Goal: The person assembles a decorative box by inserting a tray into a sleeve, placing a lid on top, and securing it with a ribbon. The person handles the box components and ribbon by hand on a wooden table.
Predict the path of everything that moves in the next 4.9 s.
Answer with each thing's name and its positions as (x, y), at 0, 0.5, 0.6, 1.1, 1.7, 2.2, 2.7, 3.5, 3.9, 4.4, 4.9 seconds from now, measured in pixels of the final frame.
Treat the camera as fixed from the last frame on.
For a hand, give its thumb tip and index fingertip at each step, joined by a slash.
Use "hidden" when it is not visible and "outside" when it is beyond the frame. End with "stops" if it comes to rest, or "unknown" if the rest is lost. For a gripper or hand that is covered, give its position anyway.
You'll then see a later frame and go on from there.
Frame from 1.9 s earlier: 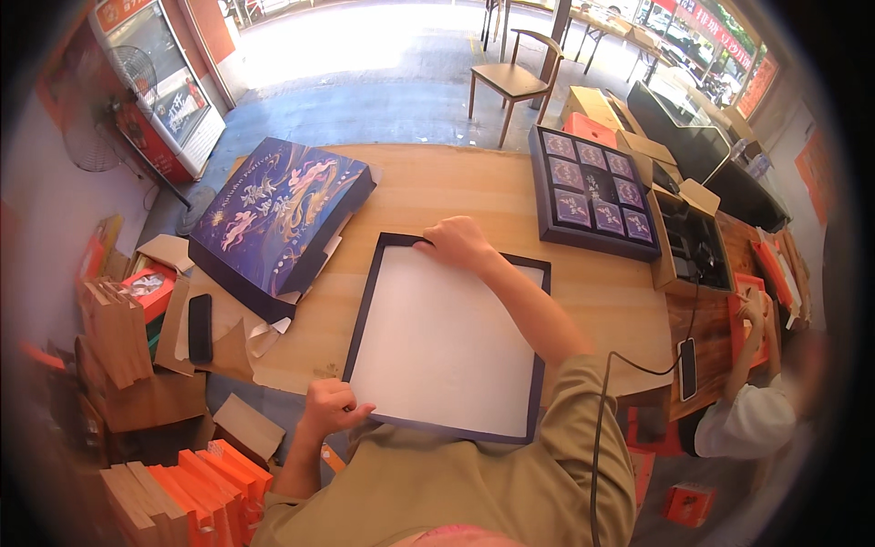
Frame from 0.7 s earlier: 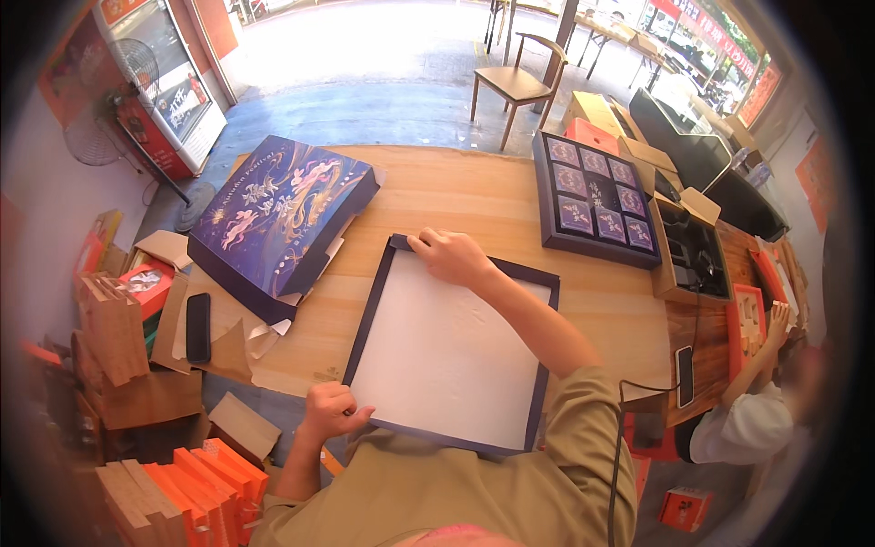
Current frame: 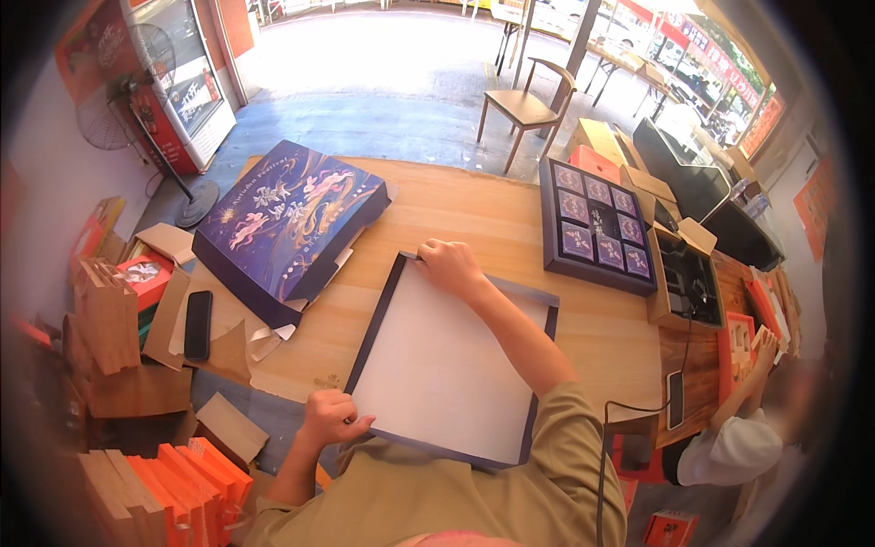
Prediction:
right hand: (421, 260)/(426, 258) (431, 256)/(421, 248) (431, 254)/(423, 247) (418, 261)/(421, 264) (416, 261)/(417, 259) (415, 255)/(422, 255) (421, 256)/(422, 249) (428, 260)/(421, 256) (415, 259)/(433, 254) (416, 253)/(412, 245) (423, 261)/(420, 252)

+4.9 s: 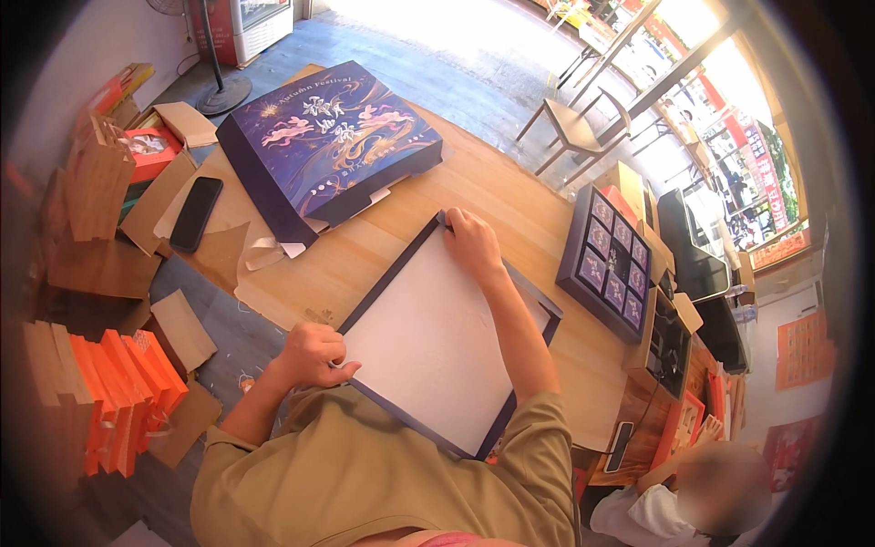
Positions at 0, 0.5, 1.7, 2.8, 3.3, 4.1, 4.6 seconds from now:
purple illustrated box lid with white interior: (440, 331) (440, 334) (446, 306) (448, 302) (454, 319) stops
left hand: (356, 362)/(327, 364) (355, 361)/(327, 363) (353, 346)/(325, 352) (390, 380)/(356, 363) (387, 393)/(353, 378) stops
right hand: (449, 230)/(449, 221) (444, 228)/(448, 220) (513, 366)/(520, 348) (481, 413)/(486, 410) (475, 432)/(487, 426) (549, 278)/(546, 277) (548, 276)/(547, 279)

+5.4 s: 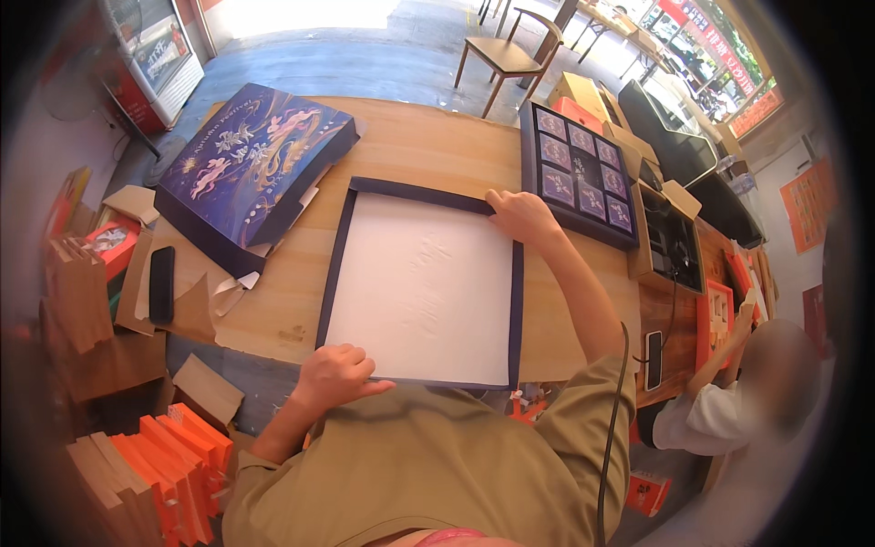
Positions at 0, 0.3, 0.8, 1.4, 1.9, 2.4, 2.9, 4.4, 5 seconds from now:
purple illustrated box lid with white interior: (425, 284) (422, 284) (424, 292) (415, 283) (408, 283) (415, 288) (417, 296) (426, 308) (428, 311)
left hand: (389, 382)/(354, 376) (392, 381)/(356, 374) (386, 386)/(349, 381) (376, 380)/(343, 377) (379, 381)/(346, 375) (378, 383)/(347, 377) (382, 387)/(350, 382) (348, 378)/(376, 389) (341, 374)/(377, 387)
right hand: (495, 218)/(505, 212) (478, 210)/(490, 202) (445, 216)/(456, 208) (366, 199)/(369, 191) (350, 195)/(355, 187) (359, 191)/(373, 190) (382, 193)/(389, 193) (418, 209)/(417, 205) (477, 235)/(470, 219)

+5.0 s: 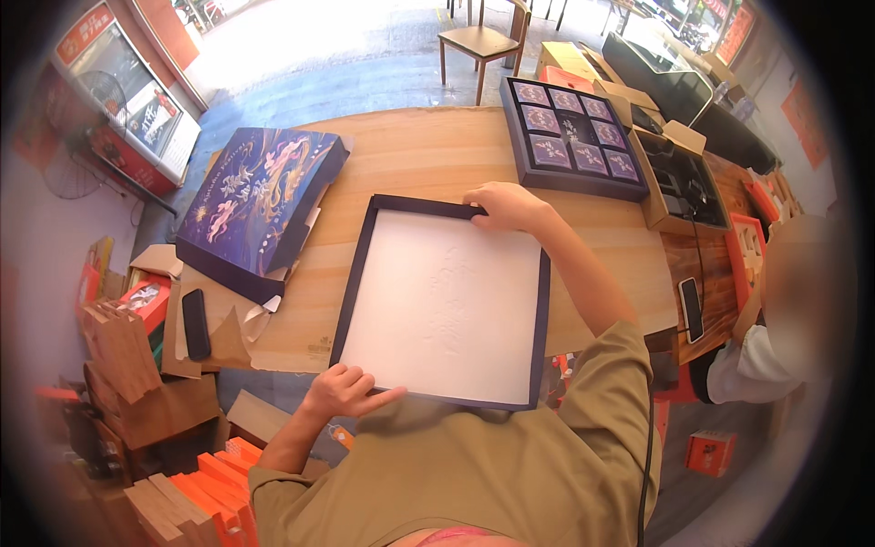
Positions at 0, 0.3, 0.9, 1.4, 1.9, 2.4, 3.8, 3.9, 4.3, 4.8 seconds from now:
purple illustrated box lid with white interior: (446, 302) (451, 303) (455, 289) (443, 300) (441, 298) (431, 299) (227, 204) (264, 179) (448, 154) (492, 166)
left hand: (372, 377)/(408, 384) (381, 379)/(404, 386) (387, 375)/(404, 378) (380, 379)/(357, 363) (334, 353)/(309, 324) (312, 354)/(300, 329) (90, 334)/(81, 294) (103, 312)/(97, 267) (476, 227)/(490, 217) (577, 223)/(574, 217)
right hand: (480, 219)/(471, 205) (509, 222)/(500, 214) (519, 213)/(522, 199) (509, 223)/(507, 215) (509, 224)/(508, 216) (498, 223)/(499, 214) (389, 118)/(398, 112) (398, 99)/(407, 93) (455, 102)/(451, 94) (506, 135)/(501, 128)

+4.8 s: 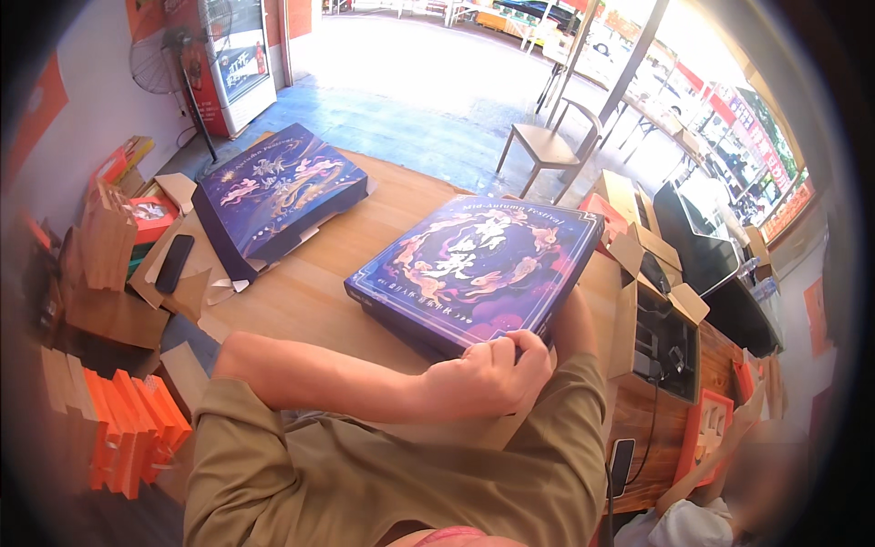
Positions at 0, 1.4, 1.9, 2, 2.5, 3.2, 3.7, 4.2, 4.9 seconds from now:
purple illustrated box lid with white interior: (474, 263) (478, 314) (470, 314) (472, 308) (446, 253) (409, 289) (388, 296) (375, 321) (394, 338)
left hand: (514, 343)/(514, 337) (393, 378)/(409, 380) (390, 373)/(405, 376) (387, 357)/(403, 360) (345, 212)/(350, 200) (320, 351)/(318, 354) (300, 371)/(299, 377) (297, 406)/(298, 412) (304, 412)/(295, 382)
right hand: (508, 241)/(508, 232) (541, 323)/(541, 311) (535, 313)/(535, 300) (532, 310)/(532, 296) (495, 292)/(494, 277) (489, 288)/(486, 273) (479, 277)/(475, 262) (477, 270)/(472, 264) (480, 270)/(484, 269)

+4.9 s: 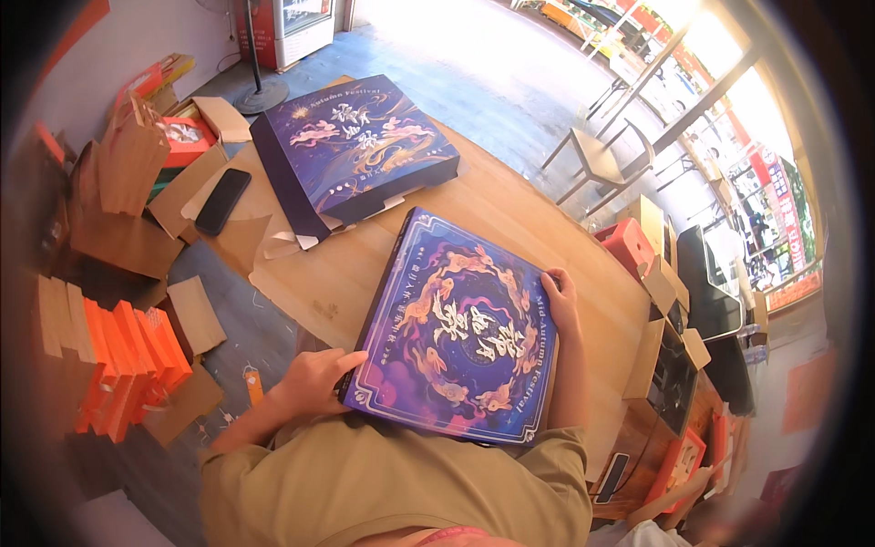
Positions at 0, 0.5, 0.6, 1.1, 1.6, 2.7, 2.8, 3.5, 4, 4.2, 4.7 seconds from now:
purple illustrated box lid with white interior: (462, 325) (466, 329) (471, 329) (472, 334) (466, 336) (487, 311) (484, 308) (495, 319) (494, 320) (496, 306) (558, 276)
dark purple box base filled with small boxes: hidden hidden hidden hidden hidden hidden hidden hidden (525, 430) (549, 413) (636, 417)
left hand: (364, 390)/(366, 361) (369, 383)/(373, 363) (377, 384)/(383, 366) (424, 259)/(417, 223) (444, 218)/(435, 223) (374, 356)/(382, 312) (375, 353)/(383, 309) (458, 265)/(472, 226) (471, 232)/(468, 214) (463, 233)/(455, 226) (430, 217)/(465, 179)
right hand: (543, 274)/(544, 274) (542, 289)/(550, 287) (547, 292)/(555, 289) (547, 295)/(556, 291) (545, 295)/(554, 291) (533, 379)/(560, 359) (534, 377)/(561, 358) (537, 414)/(559, 399) (537, 410)/(579, 395) (567, 392)/(628, 393) (589, 358)/(656, 329)

